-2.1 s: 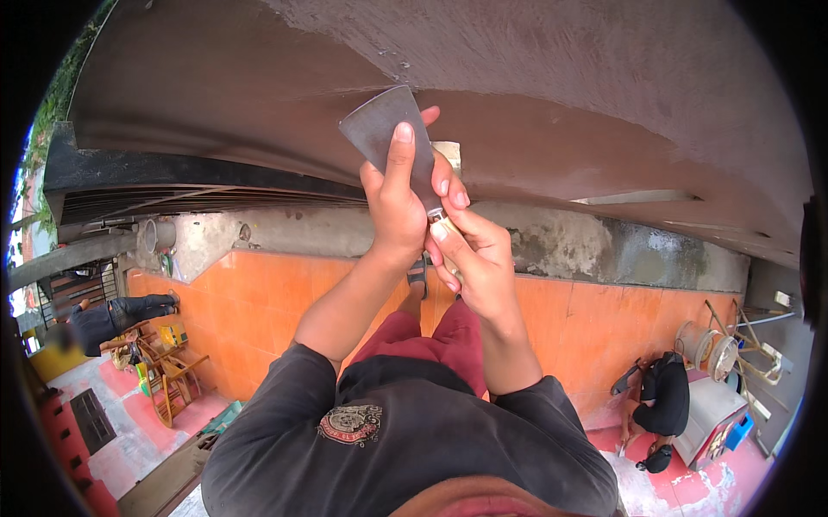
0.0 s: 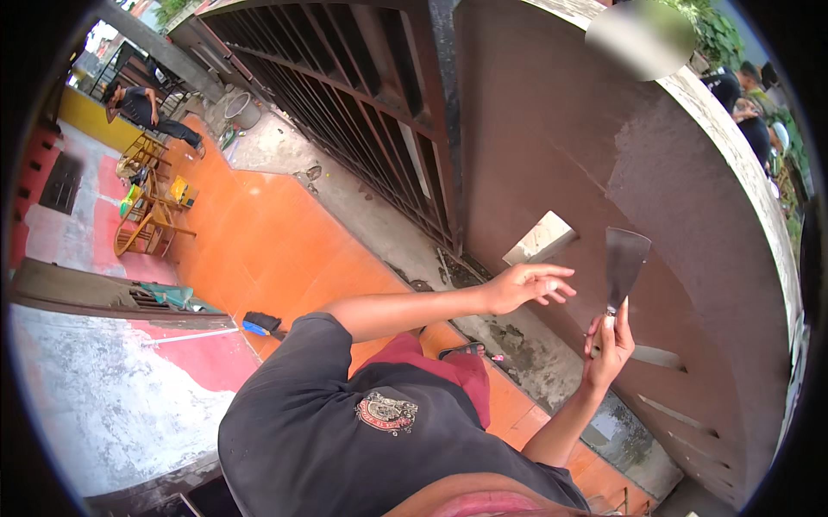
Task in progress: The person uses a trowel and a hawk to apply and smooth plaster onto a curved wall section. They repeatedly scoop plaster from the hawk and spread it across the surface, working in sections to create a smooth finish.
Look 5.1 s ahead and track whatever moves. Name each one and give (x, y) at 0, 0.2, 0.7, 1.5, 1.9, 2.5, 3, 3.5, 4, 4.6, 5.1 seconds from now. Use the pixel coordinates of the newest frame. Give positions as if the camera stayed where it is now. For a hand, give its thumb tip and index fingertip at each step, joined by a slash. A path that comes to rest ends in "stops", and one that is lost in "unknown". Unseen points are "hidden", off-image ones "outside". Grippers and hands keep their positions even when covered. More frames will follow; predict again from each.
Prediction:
metal putty knife with wooden handle: (618, 284) (626, 213) (639, 217) (437, 402) (513, 467) outside (584, 479) (623, 411) (626, 377) (673, 403) (654, 366)
left hand: (558, 283)/(573, 276) (479, 308)/(495, 304) (457, 304)/(476, 298) (471, 392)/(480, 397) (495, 439)/(504, 437) outside (532, 505)/(531, 496) (579, 467)/(572, 466) (614, 418)/(567, 442) (643, 424)/(608, 451) (620, 452)/(621, 435)
right hand: (599, 310)/(614, 283) (621, 255)/(630, 230) (642, 247)/(643, 223) (429, 407)/(431, 404) (477, 472)/(493, 468) outside (557, 486)/(559, 489) (598, 431)/(600, 433) (606, 397)/(601, 404) (651, 409)/(636, 419) (633, 380)/(627, 397)

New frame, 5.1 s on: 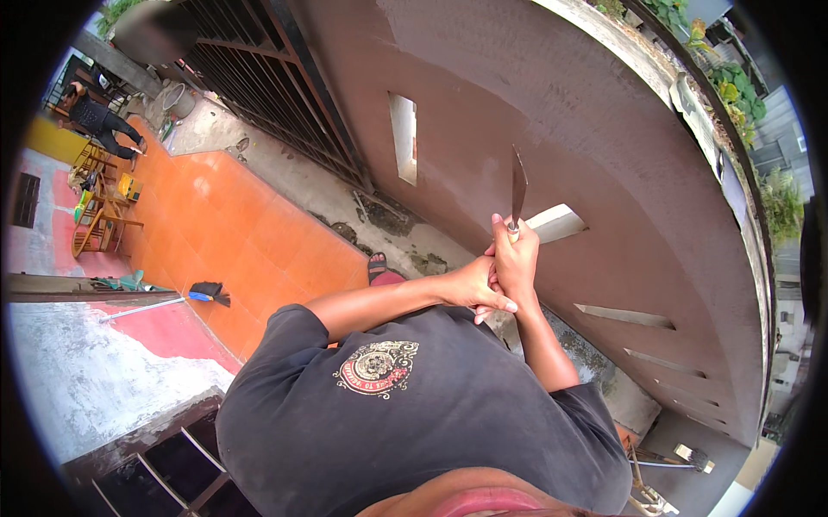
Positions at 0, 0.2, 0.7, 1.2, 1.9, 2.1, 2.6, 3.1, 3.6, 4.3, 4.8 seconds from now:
metal putty knife with wooden handle: (517, 200) (481, 168) (442, 95) (399, 79) (385, 106) (400, 110) (411, 112) (441, 113) (386, 117) (382, 74) (377, 71)
left hand: (513, 309)/(513, 292) (489, 282)/(491, 264) (400, 199)/(405, 194) (359, 156)/(361, 160) (360, 135)/(355, 121) (368, 132)/(364, 115) (371, 129)/(365, 109) (401, 175)/(421, 147) (353, 158)/(373, 143) (367, 147)/(381, 128) (353, 134)/(375, 115)
right hand: (495, 217)/(499, 242) (463, 186)/(476, 211) (452, 126)/(453, 124) (421, 97)/(421, 97) (393, 129)/(399, 121) (406, 142)/(413, 124) (412, 145)/(422, 119) (411, 139)/(430, 122) (358, 131)/(376, 120) (375, 75)/(383, 74) (375, 62)/(388, 62)

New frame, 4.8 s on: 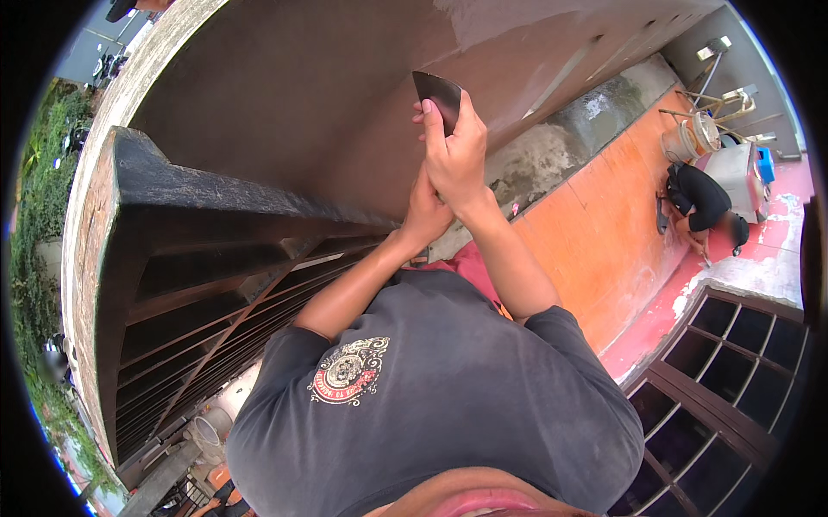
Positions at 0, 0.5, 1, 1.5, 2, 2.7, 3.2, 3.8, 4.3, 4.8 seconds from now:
metal putty knife with wooden handle: (444, 109) (439, 112) (439, 105) (438, 110) (443, 79) (446, 33) (491, 183) (504, 249) (543, 245) (655, 247)
left hand: (469, 190)/(455, 154) (441, 197)/(442, 167) (441, 191)/(443, 161) (439, 199)/(439, 170) (442, 195)/(443, 170) (439, 190)/(443, 171) (435, 182)/(443, 169) (453, 198)/(463, 188) (603, 207)/(617, 200) unknown
right hand: (428, 103)/(430, 90) (420, 107)/(421, 95) (421, 103)/(422, 85) (419, 95)/(420, 76) (418, 76)/(420, 56) (414, 24)/(419, 18) outside (510, 229)/(505, 228) (547, 254)/(540, 245) (657, 259)/(649, 247)

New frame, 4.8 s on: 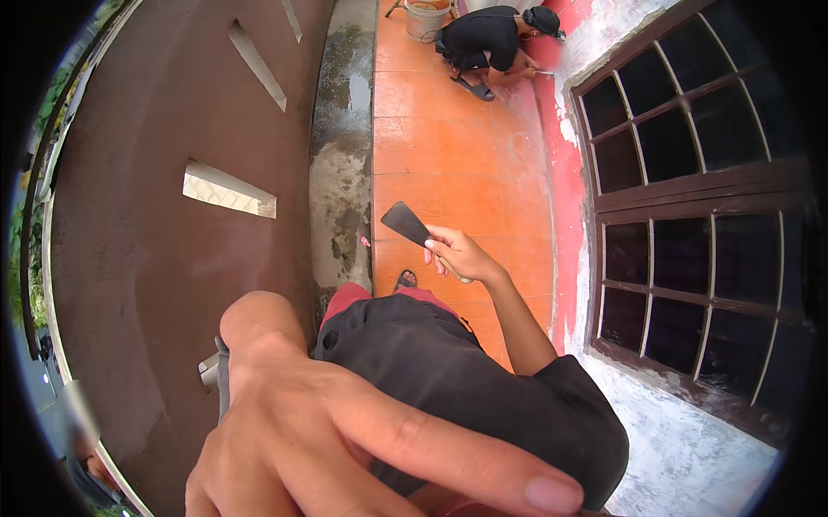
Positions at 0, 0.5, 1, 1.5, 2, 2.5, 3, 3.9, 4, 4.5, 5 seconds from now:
metal putty knife with wooden handle: (417, 234) (373, 179) (334, 122) (282, 101) (265, 261) (257, 360) (207, 368) (193, 374) (191, 370) (195, 386) (191, 390)
right hand: (428, 245)/(414, 239) (388, 188)/(371, 179) (348, 119)/(333, 121) (294, 96)/(283, 106) (268, 250)/(259, 268) (261, 350)/(255, 363) (208, 360)/(199, 373) (194, 372)/(190, 372) (193, 375)/(189, 374) (195, 388)/(192, 384) (192, 389)/(191, 389)

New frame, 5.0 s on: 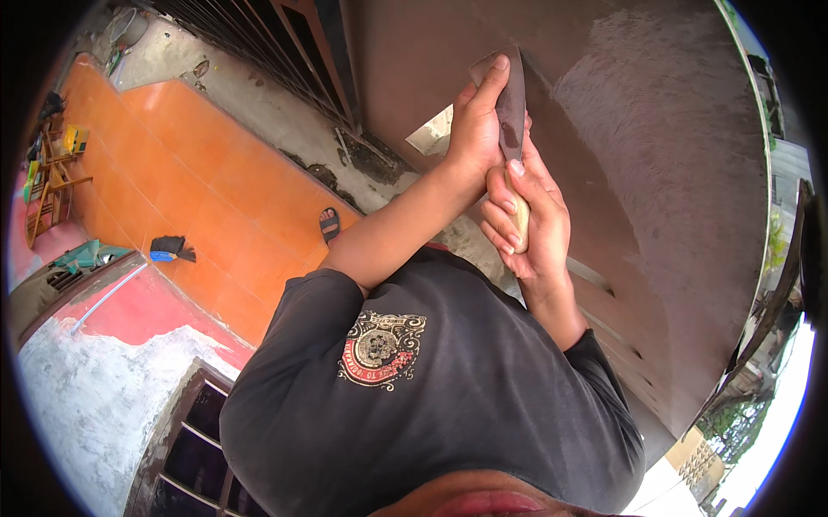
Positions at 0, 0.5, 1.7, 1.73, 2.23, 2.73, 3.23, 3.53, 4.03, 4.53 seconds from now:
metal putty knife with wooden handle: (512, 138) (508, 131) (504, 141) (502, 130) (494, 122) (491, 113) (498, 117) (506, 116) (495, 73) (321, 208)
left hand: (504, 67)/(508, 81) (494, 52)/(500, 69) (493, 57)/(498, 80) (491, 54)/(496, 78) (484, 49)/(490, 75) (479, 39)/(485, 69) (485, 45)/(490, 74) (491, 43)/(498, 62) (368, 188)/(387, 187) (295, 239)/(308, 235)
right hand: (521, 178)/(510, 130) (519, 156)/(501, 117) (513, 164)/(497, 119) (515, 163)/(498, 115) (507, 153)/(494, 110) (498, 144)/(485, 100) (502, 144)/(491, 104) (520, 152)/(501, 107) (507, 112)/(500, 70) (313, 239)/(324, 209)

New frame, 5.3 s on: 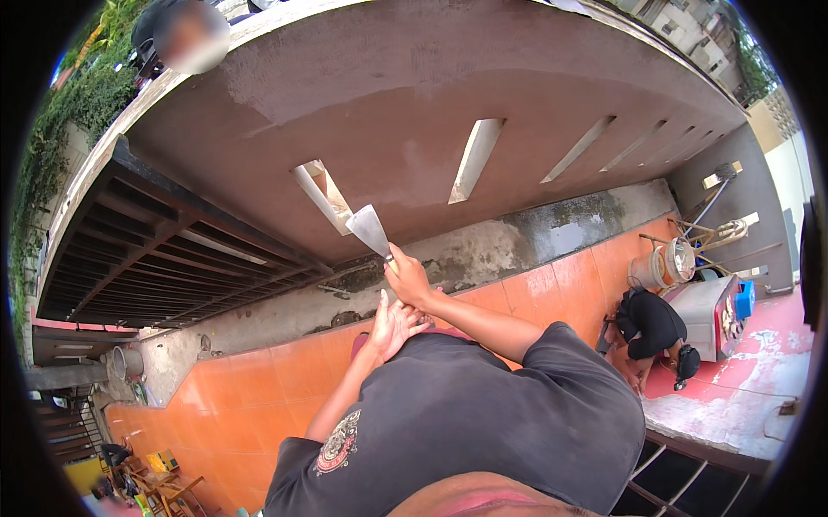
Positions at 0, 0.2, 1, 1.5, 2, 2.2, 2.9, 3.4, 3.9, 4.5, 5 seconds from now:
metal putty knife with wooden handle: (376, 240) (367, 240) (292, 251) (303, 183) (319, 165) (316, 165) (316, 164) (306, 163) (298, 162) stops
left hand: (380, 289)/(418, 289) (399, 281)/(434, 288) (304, 281)/(306, 302) (250, 214)/(258, 215) (305, 179)/(298, 165) (304, 167)/(294, 151) (291, 162)/(292, 153) (284, 161)/(284, 153) (284, 160)/(286, 152) (290, 162)/(289, 155) (281, 162)/(280, 156)
right hand: (384, 268)/(386, 246) (381, 266)/(382, 248) (302, 266)/(302, 270) (321, 211)/(315, 195) (343, 169)/(325, 164) (339, 168)/(318, 162) (330, 166)/(317, 164) (319, 164)/(305, 161) (317, 163)/(305, 162) (323, 166)/(309, 166) (314, 162)/(303, 163)

